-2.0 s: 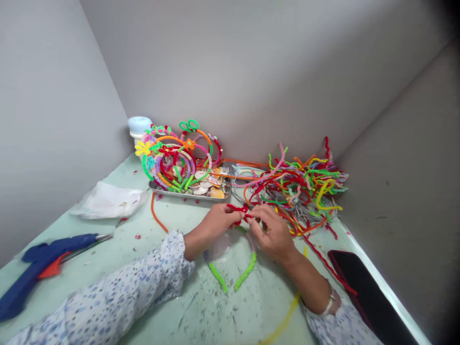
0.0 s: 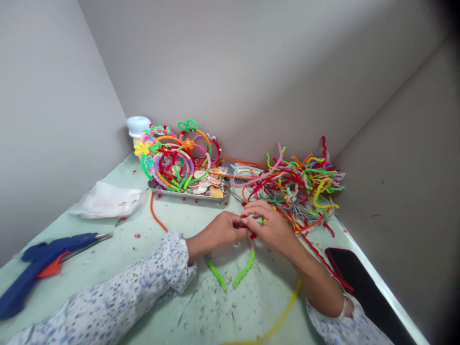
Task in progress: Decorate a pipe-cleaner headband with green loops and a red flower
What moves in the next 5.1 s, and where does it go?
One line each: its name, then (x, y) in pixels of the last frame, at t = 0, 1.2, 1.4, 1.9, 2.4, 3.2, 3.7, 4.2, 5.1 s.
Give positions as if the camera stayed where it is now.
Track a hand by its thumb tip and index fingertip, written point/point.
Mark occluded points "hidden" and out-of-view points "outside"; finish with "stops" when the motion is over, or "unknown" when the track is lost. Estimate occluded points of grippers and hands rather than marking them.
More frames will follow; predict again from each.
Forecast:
red pipe-cleaner flower: (244, 221) (241, 207) (240, 208) (239, 211) (238, 213) (240, 214) (242, 216) stops
left hand: (247, 231)/(250, 237) (244, 210)/(243, 211) (242, 210)/(242, 213) (241, 211)/(240, 216) (242, 211)/(239, 217) (243, 215)/(240, 221) (246, 216)/(243, 222) (249, 220)/(246, 226) (246, 218)/(244, 221)
right hand: (246, 218)/(241, 216) (245, 217)/(243, 216) (247, 216)/(242, 215) (248, 217)/(245, 217) (245, 213)/(245, 218) (250, 222)/(241, 221) (251, 218)/(247, 220) stops

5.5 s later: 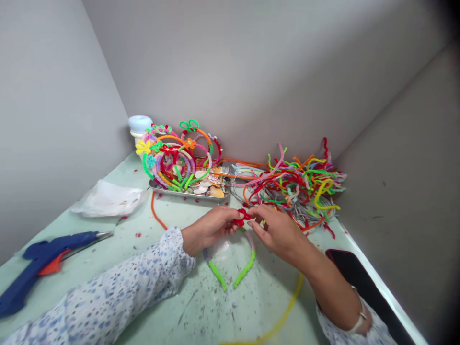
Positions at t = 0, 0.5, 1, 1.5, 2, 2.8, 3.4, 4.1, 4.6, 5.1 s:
right hand: (253, 222)/(247, 218) (253, 223)/(248, 222) (253, 223)/(248, 221) (252, 220)/(249, 221) (253, 217)/(251, 222) (250, 218)/(250, 221) (249, 219)/(245, 214) (249, 215)/(248, 217) (248, 210)/(247, 215) (247, 212)/(246, 212)

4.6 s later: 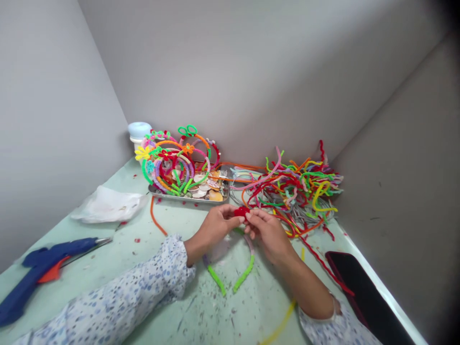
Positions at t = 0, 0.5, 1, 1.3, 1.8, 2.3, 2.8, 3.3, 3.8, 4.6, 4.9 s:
red pipe-cleaner flower: (241, 213) (241, 218) (245, 218) (243, 216) (244, 216) (244, 218) (244, 222) (242, 221) (241, 227) (243, 224) (245, 221)
left hand: (246, 220)/(244, 218) (247, 227)/(243, 219) (245, 223)/(243, 221) (246, 219)/(242, 223) (247, 224)/(245, 220) (242, 225)/(243, 222) (238, 225)/(242, 224) (240, 214)/(240, 221) (242, 223)/(238, 229) (241, 226)/(240, 228) (242, 222)/(240, 224)
right hand: (246, 215)/(246, 219) (246, 216)/(244, 216) (249, 214)/(250, 214) (247, 215)/(247, 215) (248, 215)/(248, 212) (247, 216)/(245, 216) (245, 219)/(248, 224) (244, 218)/(240, 220) (240, 224)/(242, 227) (243, 217)/(243, 221) (248, 212)/(243, 218)

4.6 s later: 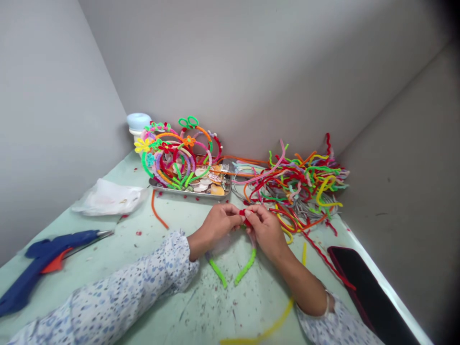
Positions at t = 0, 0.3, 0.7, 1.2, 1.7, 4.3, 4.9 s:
red pipe-cleaner flower: (245, 218) (247, 215) (245, 208) (243, 214) (244, 215) (252, 210) (247, 204)
left hand: (243, 220)/(242, 222) (244, 216)/(242, 218) (245, 212)/(242, 212) (246, 219)/(243, 218) (245, 220)/(243, 216) (247, 214)/(248, 216) (245, 211)/(244, 214)

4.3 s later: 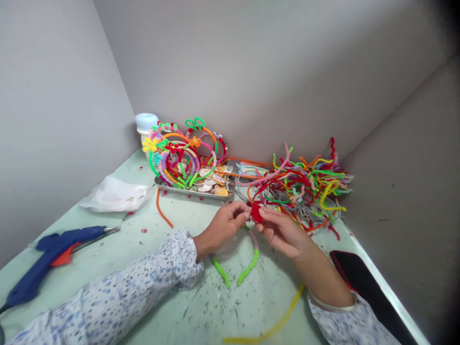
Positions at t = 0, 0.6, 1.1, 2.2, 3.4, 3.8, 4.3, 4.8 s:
red pipe-cleaner flower: (256, 212) (251, 206) (251, 213) (250, 218) (250, 217) (250, 218) (252, 228) (254, 233)
left hand: (251, 215)/(251, 218) (249, 212)/(247, 215) (247, 208)/(248, 208) (250, 210)/(249, 216) (247, 218)/(246, 221) (257, 224)/(252, 220) (253, 229)/(254, 231) (253, 234)/(256, 237)
right hand: (259, 212)/(256, 213) (256, 214)/(251, 211) (252, 212)/(251, 213) (248, 216)/(247, 217) (255, 210)/(251, 211) (252, 213)/(252, 215) (255, 219)/(255, 226) (254, 224)/(255, 230)

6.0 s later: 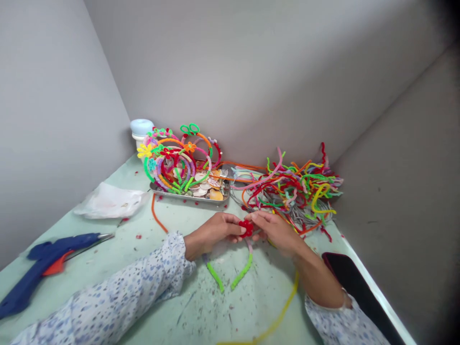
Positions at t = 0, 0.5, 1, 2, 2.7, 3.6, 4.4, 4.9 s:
red pipe-cleaner flower: (246, 228) (244, 231) (243, 235) (238, 228) (239, 231) (248, 218) (257, 216) (256, 218)
green-tipped pipe-cleaner headband: (227, 256) (227, 256) (227, 256) (227, 256) (227, 256) (227, 256) (240, 218) (244, 216)
left hand: (248, 232)/(246, 233) (245, 223)/(243, 227) (243, 227)/(243, 231) (238, 217)/(238, 224) (239, 221)/(239, 227) (219, 227)/(217, 226) (249, 220)/(249, 216) (247, 217)/(249, 223)
right hand: (250, 217)/(246, 223) (247, 226)/(247, 229) (248, 229)/(246, 234) (239, 225)/(237, 228) (238, 227)/(236, 230) (252, 219)/(253, 219) (259, 217)/(261, 217) (258, 221)/(258, 218)

